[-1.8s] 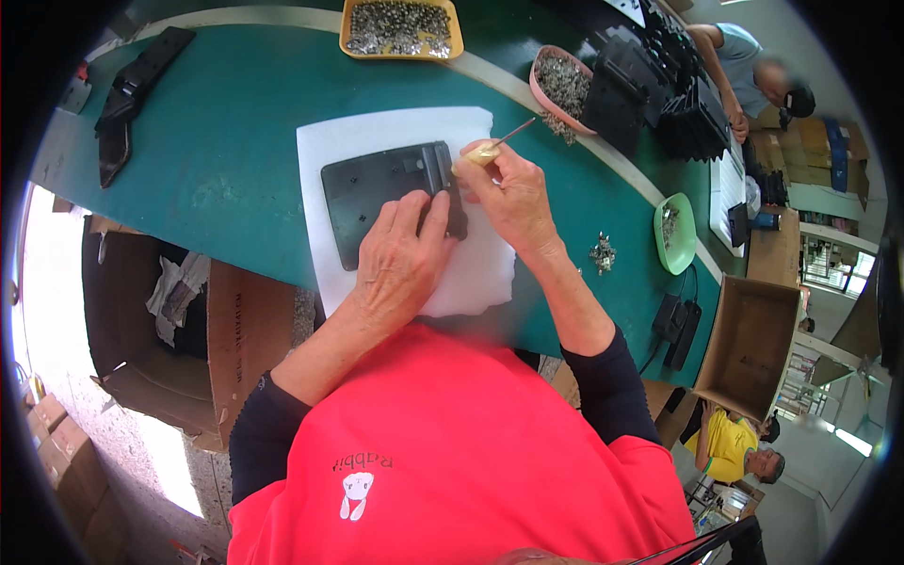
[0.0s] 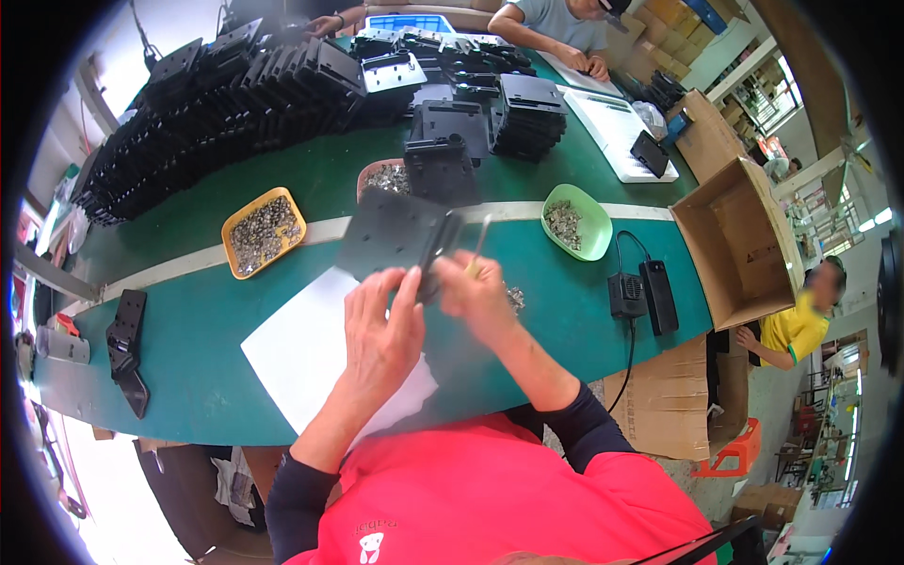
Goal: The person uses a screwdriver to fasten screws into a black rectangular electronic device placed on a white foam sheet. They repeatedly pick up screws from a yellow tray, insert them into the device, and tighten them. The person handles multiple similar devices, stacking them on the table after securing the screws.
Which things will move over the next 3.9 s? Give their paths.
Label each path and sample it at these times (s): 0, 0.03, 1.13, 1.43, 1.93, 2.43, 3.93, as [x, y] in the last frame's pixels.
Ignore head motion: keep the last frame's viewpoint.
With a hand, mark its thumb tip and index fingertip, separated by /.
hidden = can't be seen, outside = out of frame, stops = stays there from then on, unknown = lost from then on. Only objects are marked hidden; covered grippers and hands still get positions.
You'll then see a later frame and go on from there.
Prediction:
black rectangular device: [395, 243] [408, 230] [440, 178] [453, 135] [453, 127] [454, 119] [467, 114]
yellow-handled screwdriver: [476, 258] [487, 248] [486, 193] [501, 151] [502, 145] [494, 146] [447, 152]
left hand: [408, 307]/[409, 273] [409, 296]/[410, 261] [411, 191]/[396, 175] [424, 143]/[409, 131] [439, 130]/[414, 135] [437, 116]/[420, 137] [441, 110]/[437, 120]
right hand: [435, 266]/[442, 282] [447, 254]/[453, 271] [472, 191]/[479, 193] [479, 152]/[485, 169] [480, 141]/[481, 156] [466, 143]/[469, 150] [443, 156]/[443, 158]

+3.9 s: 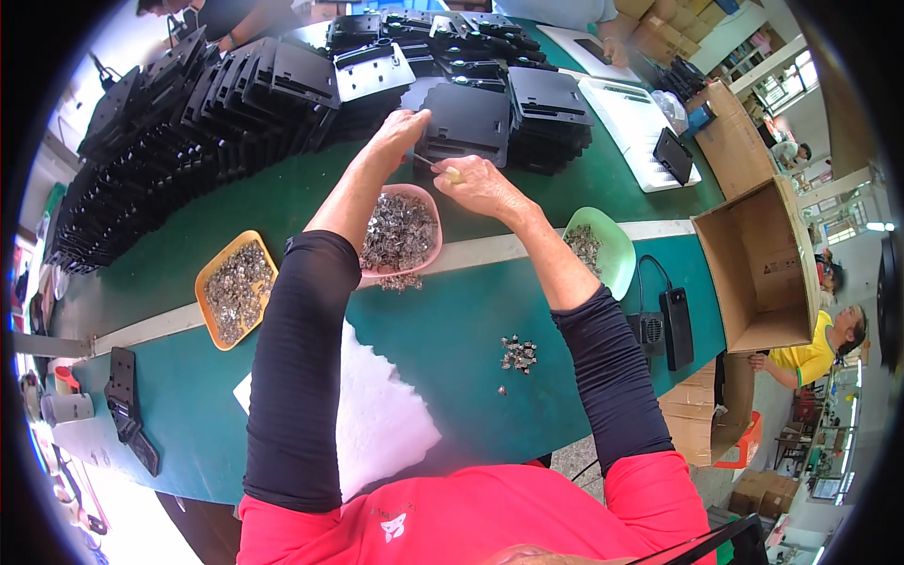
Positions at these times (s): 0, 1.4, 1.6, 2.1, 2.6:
black rectangular device: [466, 119] [432, 179] [431, 179] [443, 152] [457, 136]
yellow-handled screwdriver: [444, 169] [462, 176] [481, 160] [463, 181] [516, 157]
left hand: [434, 113]/[430, 123] [325, 316]/[324, 298] [331, 321]/[330, 305] [422, 181]/[393, 178] [447, 158]/[432, 148]
right hand: [439, 177]/[440, 176] [446, 184]/[450, 192] [457, 168]/[459, 183] [454, 200]/[458, 195] [489, 158]/[485, 166]

